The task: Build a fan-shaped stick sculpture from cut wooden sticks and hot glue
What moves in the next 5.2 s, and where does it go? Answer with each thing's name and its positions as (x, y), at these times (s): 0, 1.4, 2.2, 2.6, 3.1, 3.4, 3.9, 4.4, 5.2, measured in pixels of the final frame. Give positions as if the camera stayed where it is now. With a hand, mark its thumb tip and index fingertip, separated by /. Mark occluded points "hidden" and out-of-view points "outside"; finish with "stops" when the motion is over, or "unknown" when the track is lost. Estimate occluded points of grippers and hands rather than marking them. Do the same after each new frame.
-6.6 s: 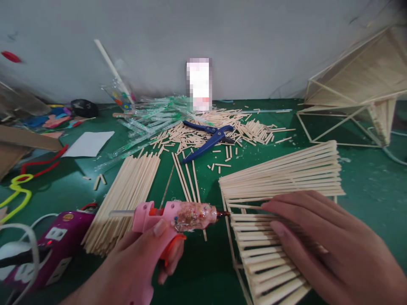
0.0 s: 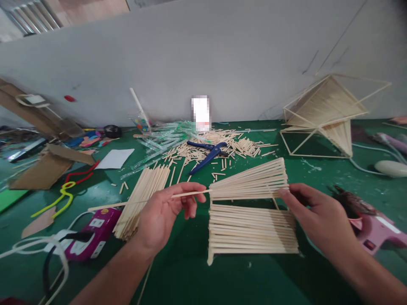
long wooden stick: (153, 200) (232, 205) (244, 203) (244, 204) (244, 204) (244, 204) (241, 198) (254, 202) (247, 201)
left hand: (179, 188)/(202, 190) (200, 198)/(204, 202) (207, 201)/(210, 199) (210, 202)/(213, 201) (208, 204)/(213, 202) (209, 206)/(214, 202) (202, 201)/(209, 202) (202, 213)/(209, 211) (200, 215)/(208, 212)
right hand: (280, 191)/(280, 195) (289, 210)/(283, 206) (296, 197)/(297, 206) (289, 206)/(289, 212) (290, 205)/(290, 212) (290, 206)/(290, 214) (315, 196)/(313, 203) (212, 215)/(216, 215) (213, 211)/(220, 220)

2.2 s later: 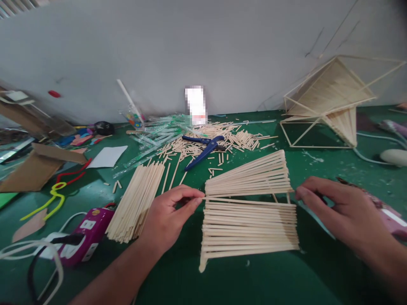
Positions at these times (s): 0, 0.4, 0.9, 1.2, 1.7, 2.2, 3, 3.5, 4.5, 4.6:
blue cutting pliers: (206, 147) (206, 147) (206, 147) (206, 147) (206, 147) (206, 147) (206, 147) (206, 147) (208, 143) (203, 137)
long wooden stick: (240, 201) (241, 201) (241, 201) (241, 201) (237, 196) (251, 203) (243, 201) stops
left hand: (201, 199)/(204, 197) (205, 201)/(208, 199) (203, 203)/(208, 201) (203, 204)/(209, 201) (196, 200)/(203, 201) (194, 214)/(201, 212) (192, 217)/(200, 214) (193, 217)/(200, 215) (202, 154)/(199, 137) (198, 151)/(193, 131)
right hand: (297, 193)/(297, 202) (289, 202)/(289, 209) (290, 201)/(290, 209) (290, 202)/(290, 211) (318, 192)/(315, 199) (202, 220)/(208, 219) (206, 212)/(214, 221) (205, 212)/(214, 219) (208, 212)/(213, 218) (211, 208)/(215, 217)

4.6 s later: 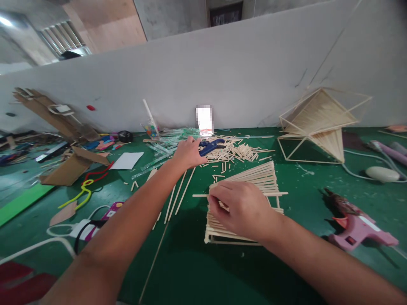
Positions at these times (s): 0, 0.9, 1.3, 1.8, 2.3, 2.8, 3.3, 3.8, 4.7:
blue cutting pliers: (210, 147) (208, 182) (212, 187) (213, 190) (212, 192) (210, 187) (211, 194) stops
long wooden stick: (240, 195) (242, 187) (239, 189) (238, 190) (237, 191) (236, 187) (233, 194) stops
left hand: (205, 159)/(202, 143) (195, 199)/(199, 170) (200, 201)/(203, 173) (204, 203)/(202, 184) (203, 203)/(202, 186) (198, 200)/(199, 185) (200, 203)/(199, 183) (201, 205)/(202, 186) (200, 202)/(203, 183)
right hand: (215, 198)/(217, 207) (227, 184)/(224, 194) (225, 188)/(227, 200) (222, 190)/(226, 202) (222, 191)/(221, 202) (220, 188)/(221, 194) (215, 192)/(229, 210) (219, 187)/(227, 210) (218, 185)/(227, 206)

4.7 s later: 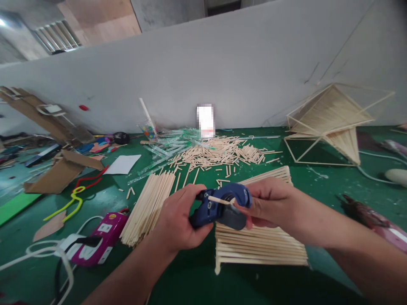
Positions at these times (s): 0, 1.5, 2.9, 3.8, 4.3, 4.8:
blue cutting pliers: (219, 206) (217, 200) (215, 197) (200, 184) (213, 156) (226, 159)
long wooden stick: (254, 212) (253, 206) (252, 201) (263, 193) (267, 206) (259, 206)
left hand: (207, 216)/(209, 193) (205, 214)/(207, 194) (203, 211)/(206, 196) (198, 196)/(193, 169) (211, 169)/(203, 151) (224, 161)/(222, 154)
right hand: (233, 200)/(243, 226) (230, 199)/(246, 219) (227, 196)/(235, 218) (236, 185)/(232, 196) (224, 211)/(238, 217) (228, 205)/(224, 205)

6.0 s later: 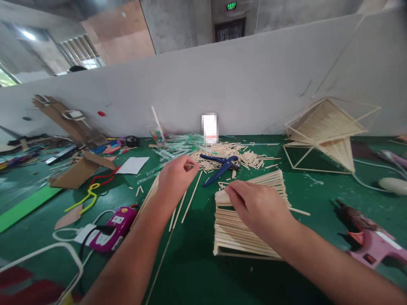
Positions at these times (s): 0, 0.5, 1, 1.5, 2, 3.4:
long wooden stick: (266, 199) (253, 203) (247, 185) (241, 183) (242, 205) (246, 204)
left hand: (198, 166)/(195, 169) (213, 196)/(213, 196) (214, 199)/(212, 202) (208, 202)/(206, 204) (207, 197)/(204, 199) (211, 196)/(208, 198)
right hand: (229, 190)/(232, 198) (226, 202)/(216, 199) (272, 172)/(277, 174) (278, 172)/(284, 168) (287, 224)/(282, 228) (313, 202)/(310, 197)

